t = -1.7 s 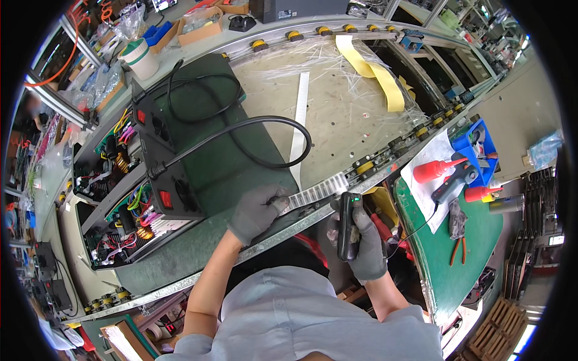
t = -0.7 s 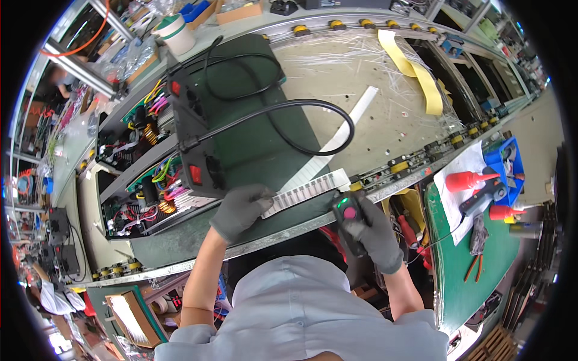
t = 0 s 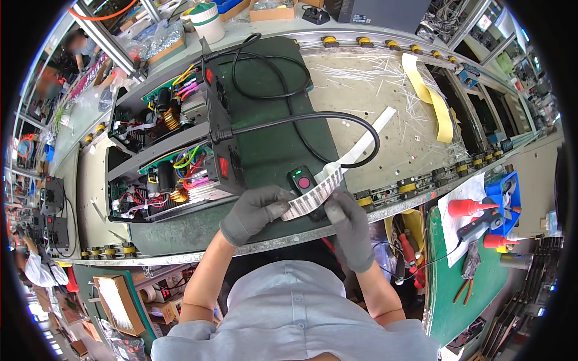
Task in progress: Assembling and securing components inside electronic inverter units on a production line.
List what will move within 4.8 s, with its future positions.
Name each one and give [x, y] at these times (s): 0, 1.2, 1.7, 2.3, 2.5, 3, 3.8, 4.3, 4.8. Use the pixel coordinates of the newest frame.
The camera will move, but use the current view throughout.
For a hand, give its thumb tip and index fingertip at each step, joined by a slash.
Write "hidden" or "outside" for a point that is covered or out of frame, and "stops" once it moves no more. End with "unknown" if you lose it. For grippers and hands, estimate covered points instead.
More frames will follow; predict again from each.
white barcode label strip: [314, 197] [333, 197] [332, 201] [330, 201] [329, 202] [328, 203] [330, 200] [285, 221] [284, 227]
left hand: [287, 206]/[293, 203] [303, 210]/[304, 207] [298, 213]/[298, 212] [300, 212]/[300, 212] [300, 213]/[299, 213] [303, 213]/[302, 210] [297, 215]/[295, 215] [262, 224]/[263, 225] [257, 227]/[262, 227]
right hand: [328, 206]/[329, 194] [375, 196]/[364, 190] [360, 202]/[356, 179] [354, 203]/[345, 189] [348, 205]/[340, 195] [340, 208]/[332, 198] [359, 204]/[351, 197] [326, 220]/[315, 195] [310, 235]/[291, 211]

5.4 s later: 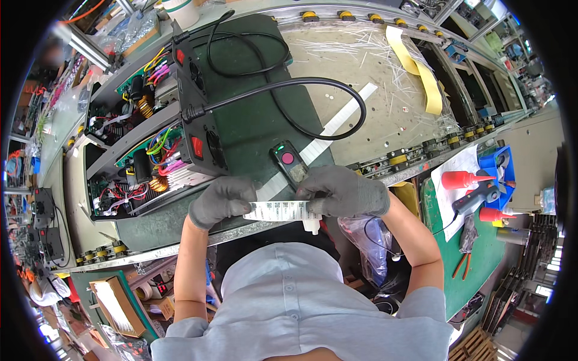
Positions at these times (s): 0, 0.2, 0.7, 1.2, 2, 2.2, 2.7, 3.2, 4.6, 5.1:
black handheld barcode scanner: [290, 163] [290, 163] [290, 163] [290, 163] [290, 163] [290, 163] [289, 159] [299, 136] [324, 238] [320, 240]
white barcode label strip: [278, 211] [278, 211] [278, 213] [279, 214] [279, 212] [280, 205] [287, 193] [295, 189] [302, 186] [303, 187]
left hand: [248, 210]/[245, 210] [250, 211]/[250, 209] [255, 213]/[254, 211] [264, 216]/[264, 212] [272, 215]/[272, 208] [273, 209]/[273, 205] [266, 202]/[264, 203] [265, 201]/[266, 197] [280, 201]/[278, 197] [278, 204]/[276, 201]
right hand: [313, 208]/[299, 196] [312, 205]/[303, 196] [304, 210]/[301, 199] [299, 211]/[298, 200] [289, 207]/[289, 197] [294, 202]/[293, 193] [286, 158]/[304, 147] [295, 152]/[297, 128] [325, 218]/[306, 226] [322, 217]/[303, 226]

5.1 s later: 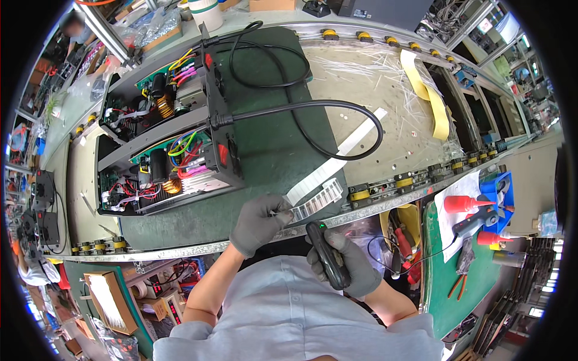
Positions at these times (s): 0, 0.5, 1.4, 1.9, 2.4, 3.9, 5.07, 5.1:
black handheld barcode scanner: [327, 255] [324, 255] [351, 247] [463, 280] [458, 278] stops
white barcode label strip: [314, 203] [315, 204] [312, 201] [316, 199] [314, 200] [423, 186] [353, 173] [353, 173]
left hand: [289, 217]/[287, 214] [288, 219]/[287, 215] [281, 219]/[280, 215] [288, 212]/[289, 210] [286, 212]/[287, 212] [375, 202]/[392, 182] [354, 194]/[346, 151] [353, 193]/[347, 151]
right hand: [332, 233]/[312, 240] [327, 232]/[310, 242] [363, 232]/[342, 235] [474, 278]/[470, 275] [477, 272]/[480, 277] [464, 166]/[456, 158] [357, 166]/[355, 152] [356, 166]/[355, 153]

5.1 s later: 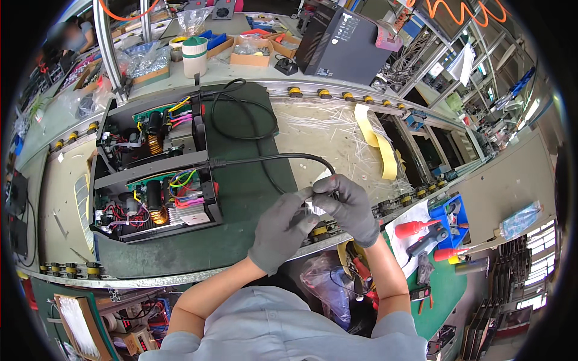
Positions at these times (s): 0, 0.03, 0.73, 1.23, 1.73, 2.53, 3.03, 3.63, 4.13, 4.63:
white barcode label strip: [315, 207] [315, 207] [366, 202] [375, 198] [316, 209] [357, 188] [343, 177] [326, 191] hidden hidden
left hand: [316, 222]/[309, 191] [316, 222]/[310, 191] [332, 215]/[346, 169] [329, 230]/[335, 212] [305, 215]/[306, 201] [314, 242]/[317, 213] [113, 240]/[104, 222] [112, 229]/[118, 215] [123, 169]/[125, 162] [125, 122]/[124, 113]
right hand: [318, 201]/[316, 192] [317, 202]/[316, 192] [400, 180]/[392, 173] [416, 170]/[413, 162] [311, 187]/[311, 179] [355, 197]/[350, 193] [338, 196]/[347, 188] [354, 179]/[349, 175] [395, 237]/[399, 232] [401, 230]/[419, 229]

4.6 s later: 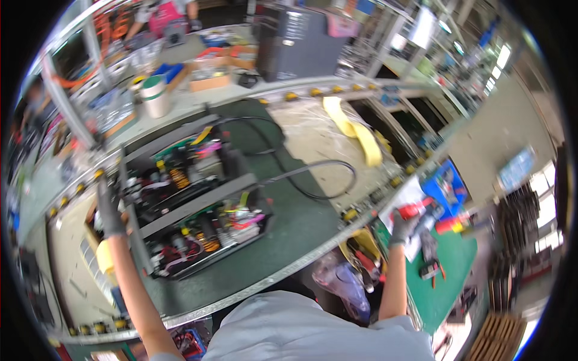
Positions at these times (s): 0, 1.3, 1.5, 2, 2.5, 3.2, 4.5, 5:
red glue squeeze bottle: [413, 210] [266, 61] [216, 90] [202, 112] [196, 113] [149, 143] [138, 141] [165, 156]
open inverter unit with power cord: [178, 171] [178, 171] [178, 171] [178, 171] [178, 171] [179, 168] [179, 162] [176, 153]
left hand: [109, 184]/[105, 175] [164, 189]/[160, 170] [213, 167]/[210, 149] [224, 175]/[217, 147] [219, 170]/[212, 149] [137, 208]/[128, 189] [139, 179]/[132, 187] [133, 167]/[130, 180]
right hand: [394, 212]/[412, 208] [265, 49]/[275, 30] [212, 82]/[215, 51] [198, 116]/[191, 92] [194, 115]/[185, 92] [146, 143]/[131, 124] [138, 149]/[124, 133] [167, 159]/[154, 147]

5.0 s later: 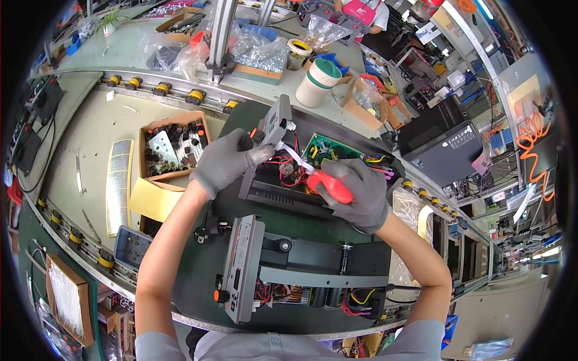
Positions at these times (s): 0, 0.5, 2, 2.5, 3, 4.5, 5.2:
red glue squeeze bottle: [329, 186] [326, 186] [338, 160] [337, 157] [344, 156] [319, 170] [358, 193]
open inverter unit with power cord: [316, 170] [314, 169] [315, 160] [315, 160] [315, 161] [315, 166] [311, 188]
left hand: [272, 152]/[245, 149] [269, 150]/[243, 150] [274, 125]/[253, 131] [275, 129]/[255, 135] [270, 135]/[251, 136] [262, 144]/[242, 143] [257, 209]/[235, 182]
right hand: [324, 187]/[329, 168] [319, 185]/[322, 168] [331, 164]/[353, 141] [332, 159]/[353, 137] [336, 159]/[361, 136] [317, 180]/[324, 163] [359, 194]/[382, 169]

